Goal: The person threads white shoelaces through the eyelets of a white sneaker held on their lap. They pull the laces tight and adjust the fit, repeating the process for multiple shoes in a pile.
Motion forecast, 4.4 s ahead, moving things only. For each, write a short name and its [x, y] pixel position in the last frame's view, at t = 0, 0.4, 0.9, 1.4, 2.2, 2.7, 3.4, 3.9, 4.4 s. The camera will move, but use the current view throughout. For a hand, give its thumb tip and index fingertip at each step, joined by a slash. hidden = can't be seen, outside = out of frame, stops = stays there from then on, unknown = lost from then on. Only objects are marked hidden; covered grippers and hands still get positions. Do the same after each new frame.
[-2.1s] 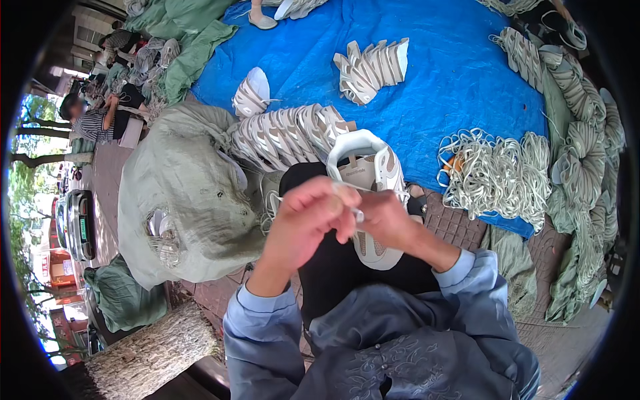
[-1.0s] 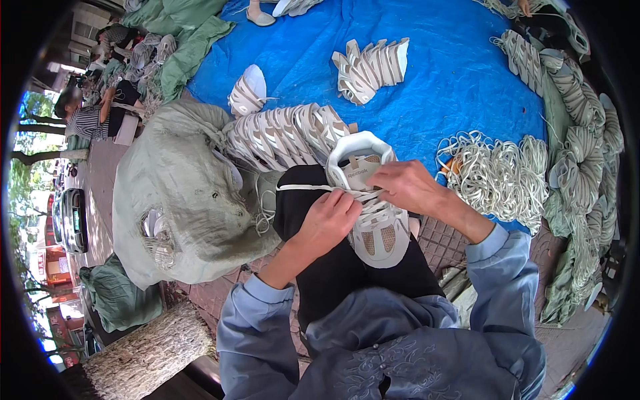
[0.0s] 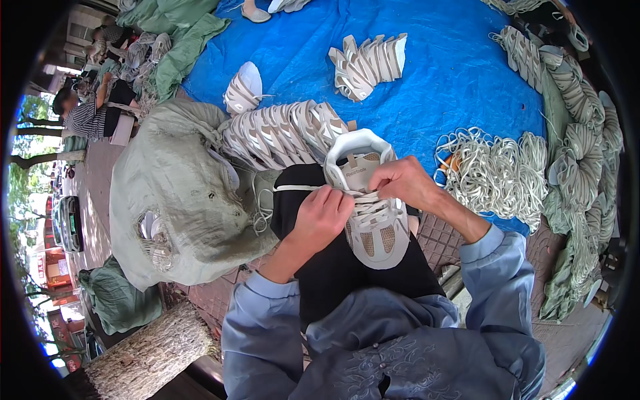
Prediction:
left hand: [342, 204]/[344, 203] [340, 206]/[342, 204] [348, 207]/[354, 201] [341, 210]/[354, 203] [350, 207]/[355, 200] [350, 203]/[354, 189] [347, 204]/[355, 198] [345, 201]/[349, 195] [350, 205]/[350, 202]
right hand: [381, 194]/[375, 188] [414, 179]/[407, 174] [389, 186]/[385, 180] [373, 174]/[367, 165] [374, 181]/[368, 173] [379, 183]/[373, 175] [399, 166]/[392, 164] [382, 180]/[377, 171] [418, 165]/[410, 159]

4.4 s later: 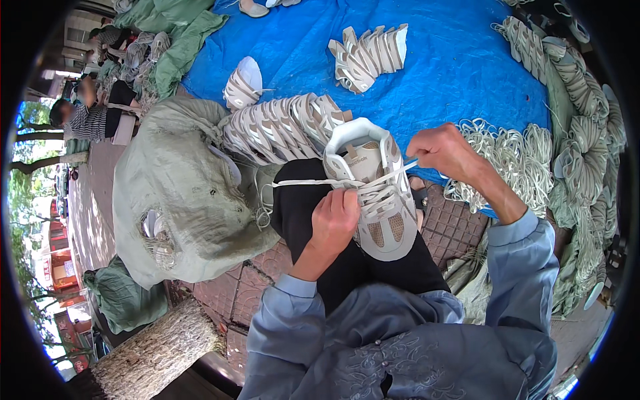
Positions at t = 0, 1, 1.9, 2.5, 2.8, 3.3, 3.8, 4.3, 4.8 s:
white and beige sneaker upper: [373, 190] [373, 191] [373, 191] [374, 191] [373, 191] [369, 192] [371, 192] [366, 197] [356, 206]
white shoelace: [373, 190] [369, 193] [385, 192] [375, 193] [373, 193] [366, 192] [368, 191] [364, 191] [353, 190]
left hand: [352, 199]/[352, 196] [340, 177]/[341, 176] [384, 192]/[380, 196] [354, 180]/[356, 176] [350, 179]/[347, 177] [270, 192]/[266, 193] [254, 184]/[253, 184] [252, 128]/[271, 109] [307, 47]/[334, 51]
right hand: [421, 157]/[413, 151] [390, 187]/[391, 186] [404, 188]/[398, 179] [413, 210]/[415, 201] [419, 201]/[416, 193] [392, 186]/[393, 180] [404, 143]/[395, 140] [443, 85]/[431, 67] [371, 135]/[359, 85]

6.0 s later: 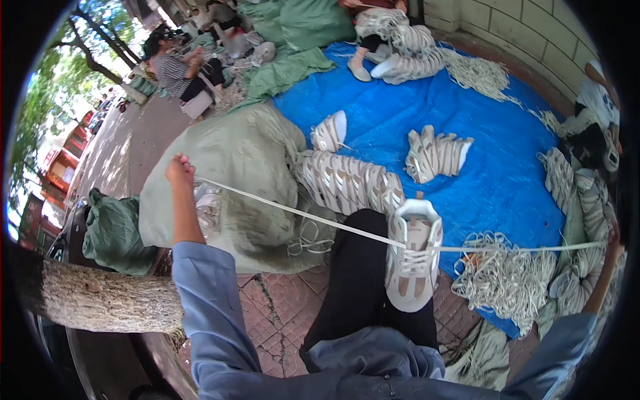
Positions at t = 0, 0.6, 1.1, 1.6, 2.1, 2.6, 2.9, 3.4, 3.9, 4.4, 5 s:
white shoelace: [413, 254] [414, 256] [401, 263] [401, 266] [414, 264] [415, 264] [414, 261] [414, 261] [415, 260] [411, 261] [404, 263]
left hand: [176, 153]/[181, 151] [407, 243]/[410, 240] [392, 251]/[395, 249] [394, 254]/[394, 253] [407, 249]/[410, 248] [414, 246]/[415, 247] [407, 249]/[409, 248] [411, 247]/[413, 246] [410, 247]/[412, 245] [403, 248]/[406, 246] [396, 242]/[398, 238]

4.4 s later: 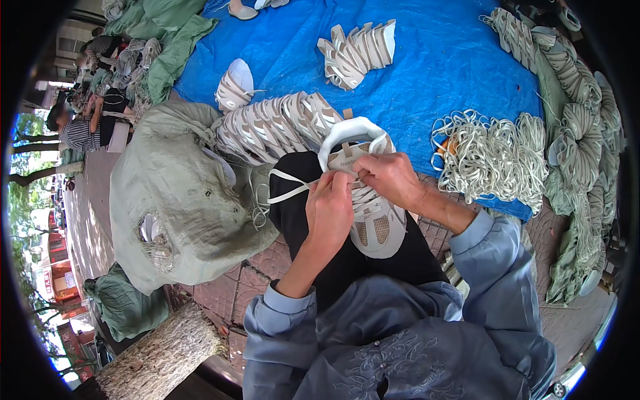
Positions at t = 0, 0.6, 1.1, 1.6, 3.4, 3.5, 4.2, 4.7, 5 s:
white shoelace: [365, 195] [357, 203] [363, 200] [358, 199] [357, 202] [357, 202] [365, 203] [363, 202] [324, 189]
left hand: [347, 184]/[348, 182] [335, 182]/[334, 177] [350, 187]/[352, 186] [341, 189]/[342, 186] [338, 193]/[343, 187] [338, 193]/[343, 187] [349, 189]/[353, 178] [348, 194]/[351, 184] [351, 208]/[355, 189]
right hand: [364, 175]/[361, 172] [361, 188]/[357, 184] [369, 183]/[368, 183] [364, 181]/[363, 177] [365, 186]/[362, 182] [365, 186]/[362, 182] [370, 187]/[371, 183] [361, 185]/[359, 177] [356, 184]/[349, 174]

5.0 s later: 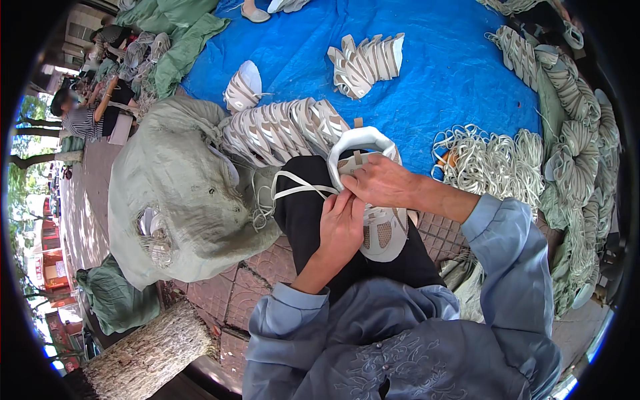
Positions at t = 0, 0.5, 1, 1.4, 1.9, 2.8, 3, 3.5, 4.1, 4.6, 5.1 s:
white shoelace: [331, 192] [341, 194] [349, 197] [374, 196] [381, 198] [369, 190] [367, 191] [371, 194] stops
left hand: [356, 212]/[361, 194] [372, 217]/[370, 198] [378, 223]/[378, 205] [356, 187]/[356, 189] [360, 191]/[361, 192] [140, 224]/[139, 224] [203, 207]/[200, 201] [348, 186]/[347, 184] [363, 191]/[364, 176] [355, 184]/[355, 184] [358, 191]/[357, 189]
right hand: [362, 189]/[356, 179] [370, 188]/[369, 181] [369, 190]/[367, 181] [389, 174]/[391, 170] [391, 175]/[395, 170] [462, 130]/[467, 127] [461, 123]/[466, 121] [429, 110]/[424, 107] [382, 185]/[384, 180] [389, 195]/[382, 179] [381, 199]/[378, 191]

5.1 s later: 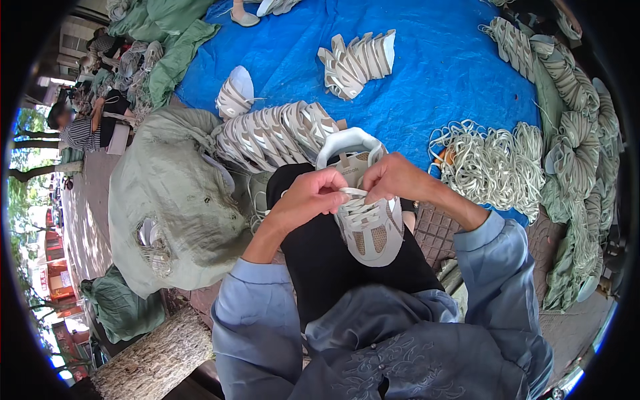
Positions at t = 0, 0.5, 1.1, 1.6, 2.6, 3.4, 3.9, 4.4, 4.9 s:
left hand: [347, 198]/[346, 197] [337, 189]/[338, 187] [336, 189]/[335, 188] [300, 183]/[301, 182] [268, 161]/[268, 158] [337, 193]/[340, 185] [365, 192]/[362, 192] [356, 187]/[353, 192] [338, 196]/[340, 190]
right hand: [372, 205]/[369, 196] [391, 207]/[387, 202] [386, 200]/[389, 197] [376, 193]/[381, 194] [374, 178]/[374, 177] [376, 196]/[369, 189] [379, 199]/[377, 189] [378, 205]/[373, 189] [381, 197]/[379, 190]

